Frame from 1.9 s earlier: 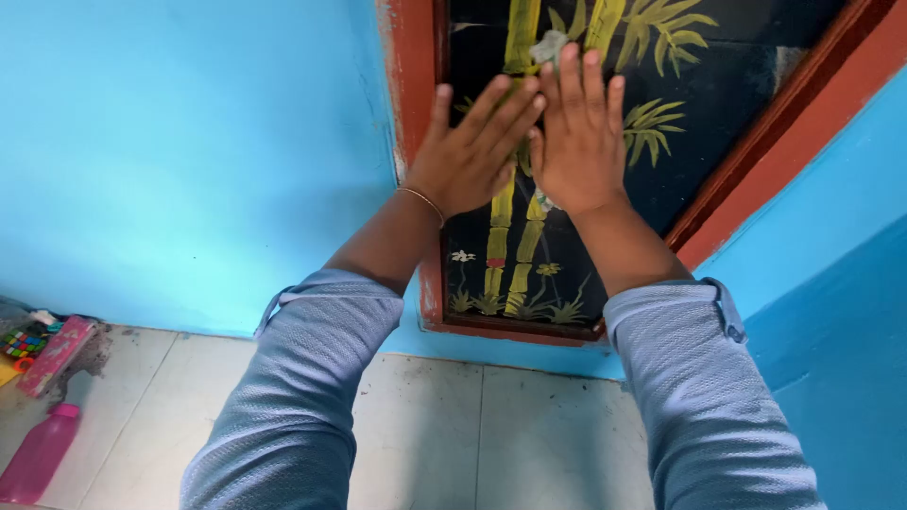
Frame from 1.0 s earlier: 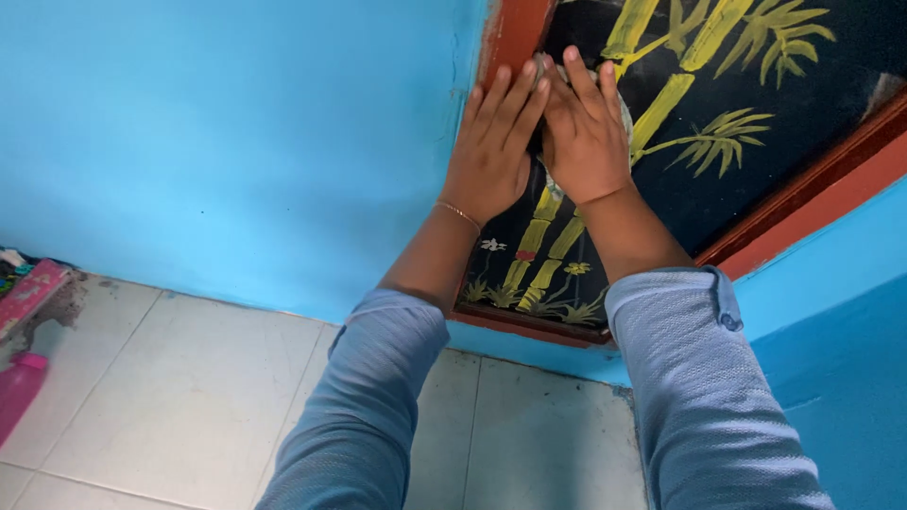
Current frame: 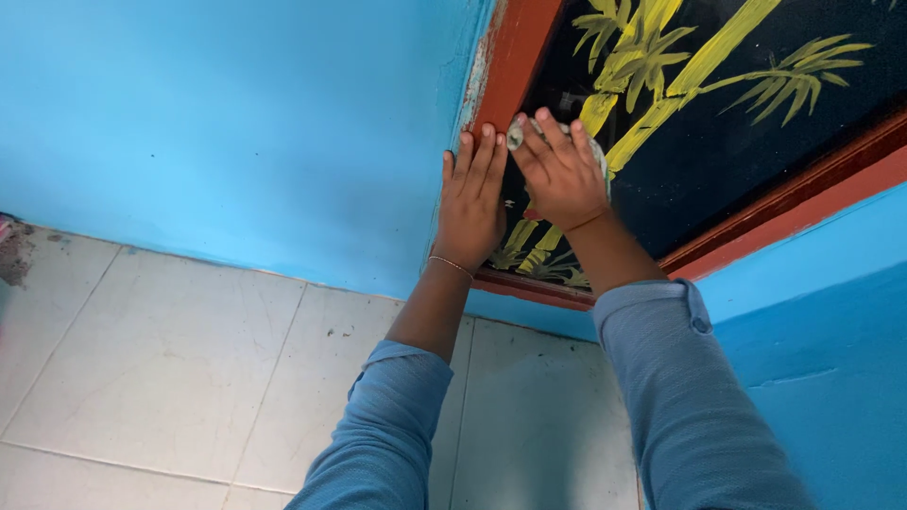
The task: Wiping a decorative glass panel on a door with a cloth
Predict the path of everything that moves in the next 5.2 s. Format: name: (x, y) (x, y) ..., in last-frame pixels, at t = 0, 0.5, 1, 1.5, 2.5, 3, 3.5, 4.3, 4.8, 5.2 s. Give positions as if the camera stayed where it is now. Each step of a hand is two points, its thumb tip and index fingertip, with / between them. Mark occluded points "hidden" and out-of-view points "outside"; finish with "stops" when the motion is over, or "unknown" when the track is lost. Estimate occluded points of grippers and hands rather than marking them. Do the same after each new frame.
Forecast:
white and green checked cloth: (558, 150) (555, 158) (538, 185) (523, 228) (718, 23) (777, 6) (644, 151) (569, 243) (626, 199) (788, 93)
left hand: (494, 174)/(505, 136) (518, 201)/(516, 156) (488, 213)/(506, 175) (494, 208)/(510, 188) (643, 103)/outside (688, 62)/outside (584, 185)/(621, 153) (486, 274)/(519, 257) (542, 247)/(578, 214) (671, 154)/(748, 96)
right hand: (515, 161)/(510, 135) (522, 162)/(520, 134) (504, 199)/(499, 176) (486, 268)/(469, 244) outside (683, 55)/outside (597, 181)/(606, 144) (543, 245)/(536, 237) (593, 241)/(588, 206) (725, 129)/(737, 81)

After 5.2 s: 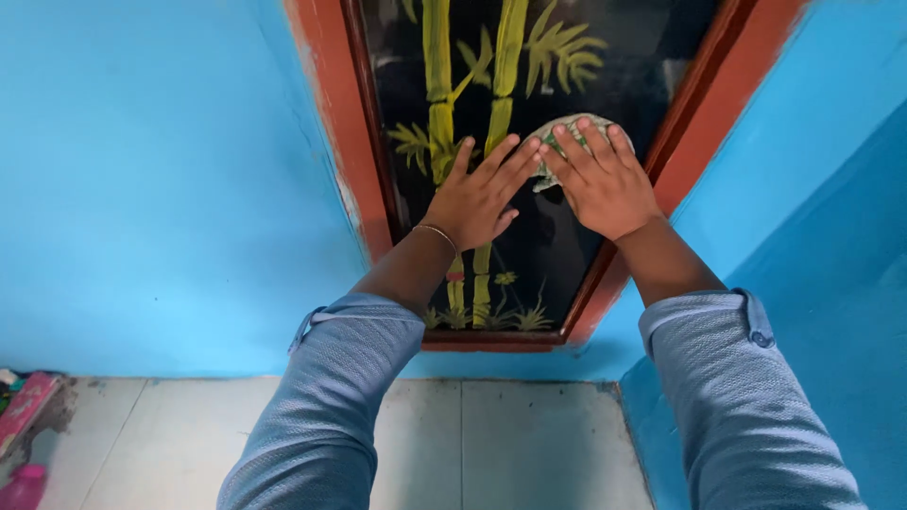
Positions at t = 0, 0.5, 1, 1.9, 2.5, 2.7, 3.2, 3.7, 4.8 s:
white and green checked cloth: (578, 144) (609, 89) (591, 165) (551, 280) (573, 235) (592, 179) (700, 51) (686, 97) (610, 236)
left hand: (518, 205)/(542, 155) (560, 150)/(588, 83) (550, 219)/(562, 167) (504, 323)/(522, 287) (523, 286)/(544, 243) (551, 238)/(573, 187) (641, 153)/(667, 73) (641, 184)/(651, 124) (584, 274)/(594, 240)
right hand: (551, 178)/(539, 146) (576, 120)/(586, 71) (558, 190)/(565, 156) (541, 295)/(527, 275) (557, 256)/(548, 234) (588, 206)/(576, 180) (676, 98)/(668, 47) (659, 113)/(649, 91) (589, 256)/(589, 235)

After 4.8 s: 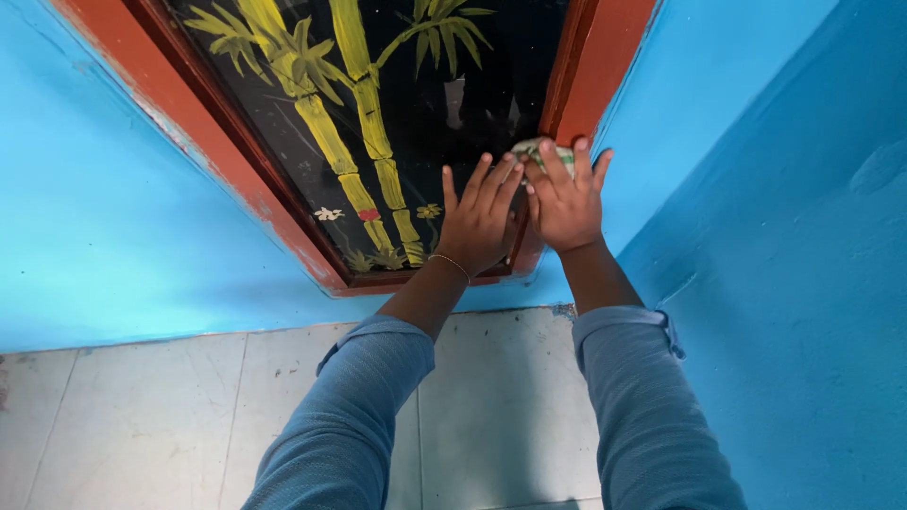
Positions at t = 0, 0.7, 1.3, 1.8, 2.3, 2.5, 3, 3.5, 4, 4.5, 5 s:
white and green checked cloth: (546, 157) (529, 223) (548, 162) outside outside outside (488, 85) (483, 197) (475, 222) (491, 97) outside
left hand: (514, 206)/(523, 164) (510, 257)/(517, 213) (521, 208)/(530, 139) (532, 103)/outside (364, 83)/outside (314, 84)/outside (435, 143)/(450, 97) (430, 180)/(458, 145) (430, 213)/(463, 204) (421, 169)/(447, 134) (396, 91)/(414, 8)
right hand: (523, 183)/(523, 157) (521, 243)/(509, 227) (537, 161)/(565, 156) (606, 43)/outside outside outside (493, 94)/(497, 66) (490, 199)/(487, 186) (484, 224)/(496, 207) (466, 110)/(466, 98) (494, 20)/outside

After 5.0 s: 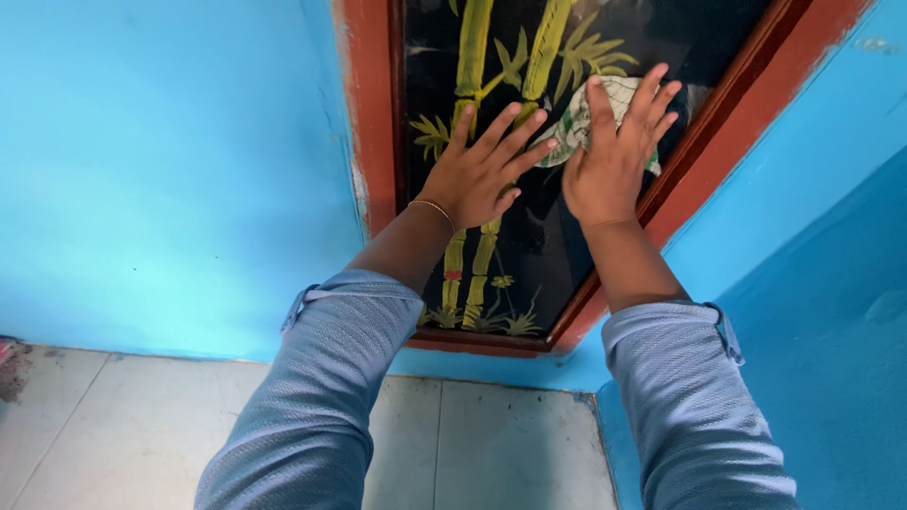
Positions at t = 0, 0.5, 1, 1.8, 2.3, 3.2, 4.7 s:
white and green checked cloth: (602, 120) (582, 113) (542, 170) (522, 270) (520, 281) (552, 158) (503, 174)
left hand: (516, 188)/(555, 140) (505, 203)/(527, 150) (489, 248)/(505, 208) (479, 314)/(490, 287) (475, 304)/(482, 286) (478, 194)/(502, 144) (448, 244)/(456, 215)
right hand: (600, 155)/(589, 78) (532, 125)/(542, 80) (505, 190)/(495, 156) (489, 284)/(476, 268) (493, 299)/(477, 286) (513, 183)/(497, 148) (468, 191)/(453, 162)

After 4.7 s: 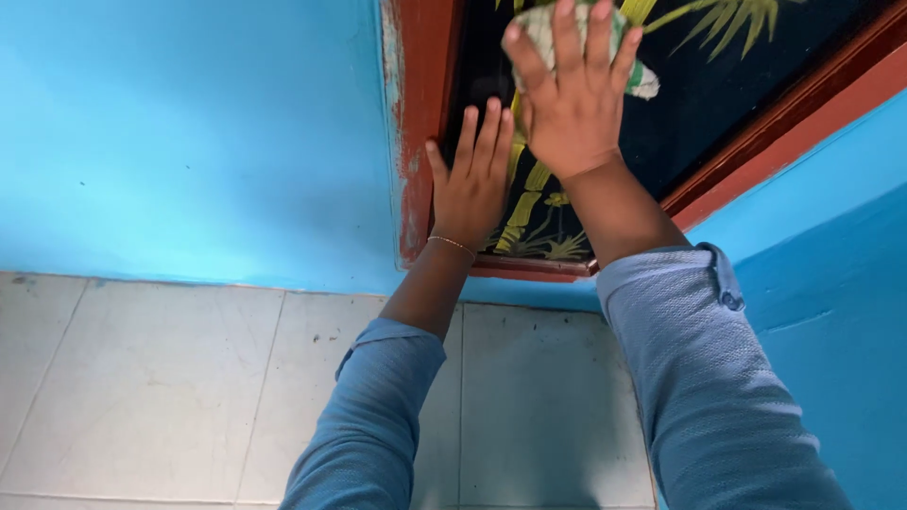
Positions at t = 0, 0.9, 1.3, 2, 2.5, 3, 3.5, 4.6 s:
white and green checked cloth: (578, 50) (528, 202) (553, 139) (551, 64) outside (507, 113) (493, 177) outside
left hand: (493, 152)/(509, 110) (480, 241)/(481, 223) (510, 216)/(508, 176) (501, 81)/(498, 3) (459, 56)/outside (436, 176)/(440, 140) (431, 200)/(434, 166) outside
right hand: (522, 76)/(511, 28) (502, 223)/(476, 209) (523, 168)/(489, 153) unknown

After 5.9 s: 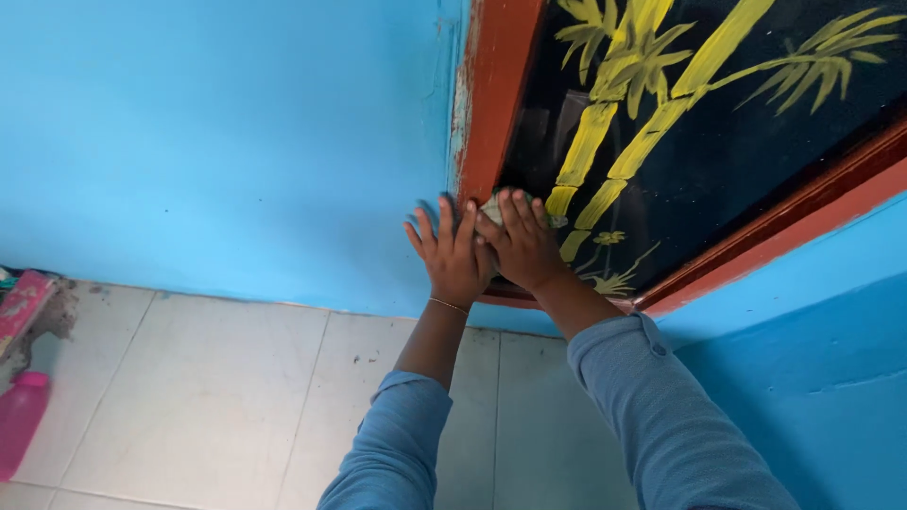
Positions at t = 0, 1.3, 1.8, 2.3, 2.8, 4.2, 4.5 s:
white and green checked cloth: (513, 211) (565, 121) outside (588, 153) (557, 211) (670, 144) (733, 57)
left hand: (478, 234)/(474, 201) (549, 217)/(542, 174) (610, 76)/outside (557, 210)/(557, 165) (530, 261)/(523, 223) (606, 196)/(624, 164) (647, 105)/(682, 74)
right hand: (479, 231)/(477, 205) (550, 146)/(527, 115) (629, 29)/outside (568, 173)/(549, 144) (539, 219)/(534, 196) (629, 185)/(630, 136) (691, 74)/(686, 18)

